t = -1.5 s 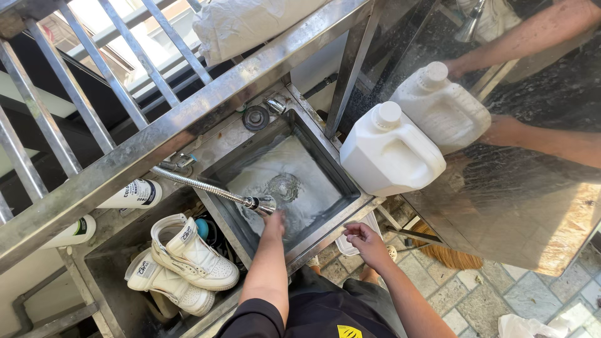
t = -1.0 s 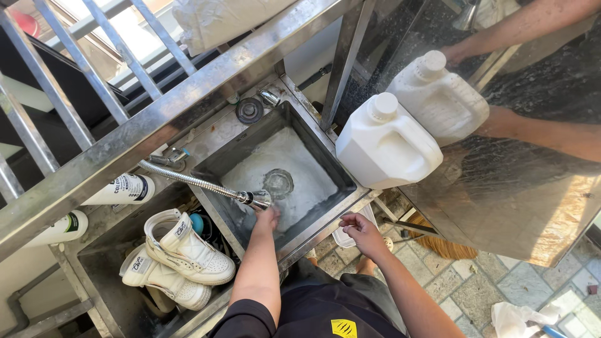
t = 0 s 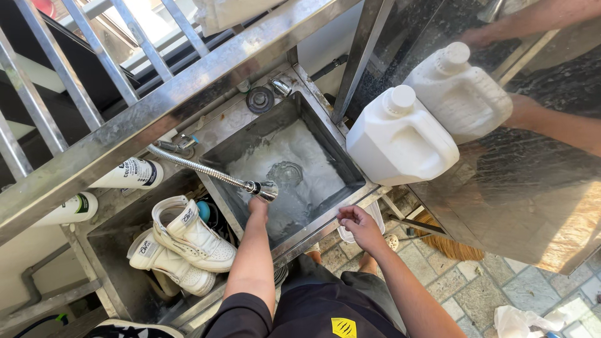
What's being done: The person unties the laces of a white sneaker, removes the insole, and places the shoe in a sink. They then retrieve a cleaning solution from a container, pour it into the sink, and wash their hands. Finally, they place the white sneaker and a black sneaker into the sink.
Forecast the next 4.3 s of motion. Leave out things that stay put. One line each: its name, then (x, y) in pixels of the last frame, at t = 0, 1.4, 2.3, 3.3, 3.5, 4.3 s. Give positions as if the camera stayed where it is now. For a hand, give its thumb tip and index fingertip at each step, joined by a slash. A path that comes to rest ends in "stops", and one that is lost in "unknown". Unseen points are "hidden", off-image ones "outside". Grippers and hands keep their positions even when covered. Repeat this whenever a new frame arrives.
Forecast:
white square plastic lid: (362, 220) (362, 220) (362, 220) (338, 228) (344, 235) (366, 229)
left hand: (270, 184)/(272, 189) (269, 175)/(269, 175) (298, 178)/(291, 169) (323, 243)/(318, 239) (330, 246)/(322, 242) (338, 236)/(340, 239)
right hand: (344, 221)/(340, 212) (355, 225)/(350, 213) (377, 228)/(373, 220) (371, 254)/(369, 250) (365, 259)/(363, 258) (370, 250)/(369, 248)

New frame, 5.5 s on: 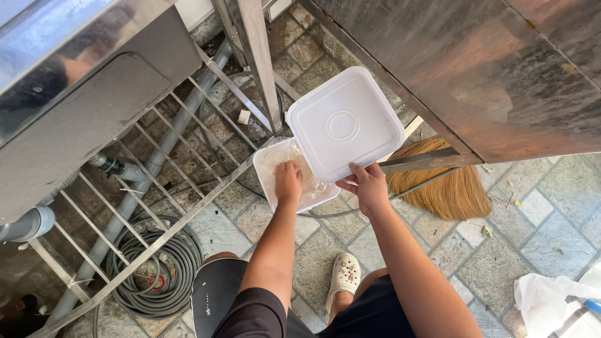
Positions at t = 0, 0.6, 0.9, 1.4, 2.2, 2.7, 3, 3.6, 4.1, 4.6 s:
white square plastic lid: (343, 124) (353, 130) (356, 132) (356, 130) (354, 129) (351, 132) (336, 134) (297, 178) (270, 181) (241, 147)
handful of white cleaning powder: hidden hidden hidden hidden hidden hidden hidden (230, 185) (173, 217) (135, 204)
left hand: (299, 174)/(291, 163) (289, 173)/(290, 164) (287, 177)/(287, 169) (290, 177)/(290, 171) (308, 187)/(297, 163) (310, 195)/(307, 191) (312, 199)/(307, 197) (226, 166)/(230, 174) (160, 197)/(169, 205) (115, 163)/(128, 182)
right hand: (354, 164)/(351, 162) (360, 168)/(356, 164) (363, 172)/(360, 168) (364, 172)/(360, 166) (361, 174)/(359, 168) (361, 172)/(362, 166) (351, 175)/(360, 167) (315, 216)/(313, 200) (295, 209)/(288, 200) (240, 207)/(235, 188)

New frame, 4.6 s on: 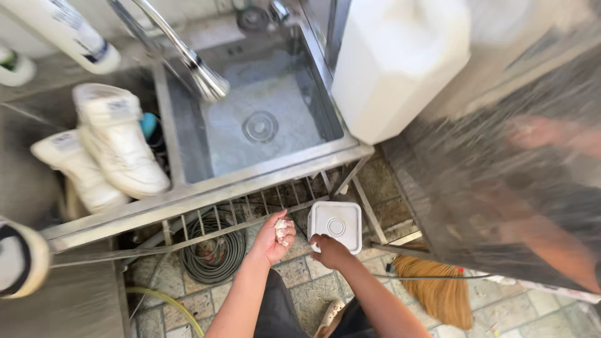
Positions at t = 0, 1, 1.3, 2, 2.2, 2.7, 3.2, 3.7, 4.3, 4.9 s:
white square plastic lid: (336, 226) (361, 144) stops
handful of white cleaning powder: (281, 230) (209, 118) hidden hidden hidden hidden hidden hidden hidden hidden
left hand: (283, 209)/(283, 219) (209, 88)/(213, 104) (218, 75)/(223, 88) (232, 71)/(231, 83) (243, 87)/(243, 90) (201, 73)/(204, 81) (225, 38)/(238, 54) (275, 95)/(273, 103) (232, 95)/(223, 93) (224, 63)/(235, 76)
right hand: (312, 256)/(313, 243) (352, 148)/(353, 142) (345, 142)/(344, 138) (351, 128)/(347, 123) (336, 124)/(332, 122) (345, 109)/(343, 108) (357, 110)/(353, 111) (364, 110)/(359, 111) (367, 114)/(362, 114) (345, 49)/(331, 54)

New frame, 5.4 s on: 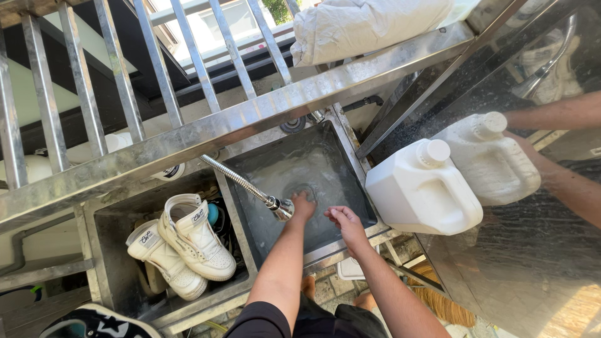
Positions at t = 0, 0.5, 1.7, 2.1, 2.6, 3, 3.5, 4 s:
left hand: (315, 202)/(306, 192) (322, 237)/(319, 228) (296, 215)/(289, 211) (325, 222)/(322, 219) (296, 220)/(289, 221) (334, 198)/(327, 209) (294, 202)/(289, 205) (325, 213)/(328, 207)
right hand: (334, 211)/(328, 210) (346, 223)/(341, 221) (357, 232)/(351, 228) (355, 233)/(350, 228) (354, 233)/(349, 229) (356, 230)/(351, 226) (351, 230)/(345, 226) (361, 240)/(356, 237)

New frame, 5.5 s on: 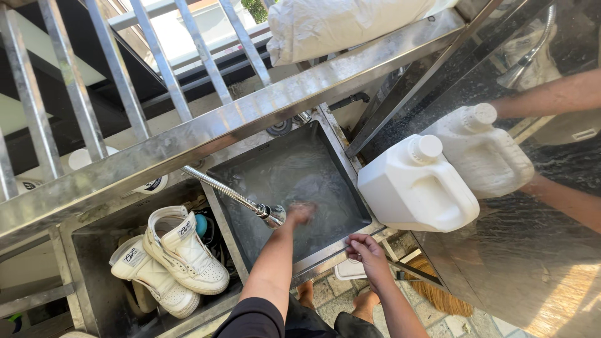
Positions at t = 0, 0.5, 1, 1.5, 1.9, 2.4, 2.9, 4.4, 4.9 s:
left hand: (318, 204)/(313, 209) (239, 171)/(238, 167) (219, 169)/(209, 154) (278, 193)/(286, 201) (271, 193)/(277, 198) (288, 211)/(280, 207) (314, 210)/(307, 197) (276, 193)/(284, 201) (277, 194)/(277, 191)
right hand: (354, 242)/(349, 238) (321, 225)/(317, 220) (314, 219)/(310, 214) (325, 217)/(321, 212) (331, 219)/(327, 214) (348, 231)/(344, 225) (361, 246)/(356, 241) (302, 194)/(297, 202) (283, 203)/(274, 206)

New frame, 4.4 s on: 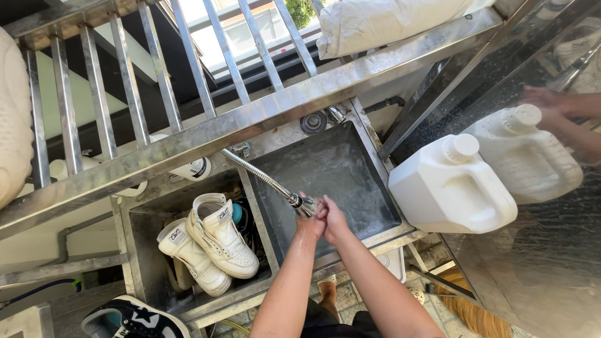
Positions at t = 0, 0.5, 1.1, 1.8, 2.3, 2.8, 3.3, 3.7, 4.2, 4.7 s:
flexible chrome faucet with spray head: (269, 180) (269, 180) (269, 180) (269, 180) (269, 180) (269, 180) (269, 180) (264, 179) (272, 166) (276, 168)
left hand: (300, 194)/(308, 202) (301, 195)/(302, 192) (290, 198)/(286, 191) (281, 215)/(284, 201) (294, 188)/(301, 206) (299, 196)/(303, 197) (268, 206)/(280, 200) (291, 172)/(294, 194) (258, 173)/(282, 174) (314, 172)/(316, 173)
right hand: (326, 197)/(321, 204) (307, 204)/(298, 207) (307, 202)/(298, 201) (308, 199)/(307, 204) (321, 196)/(316, 208) (312, 191)/(301, 198) (318, 199)/(307, 200) (317, 193)/(306, 196) (329, 178)/(318, 180) (321, 178)/(303, 180)

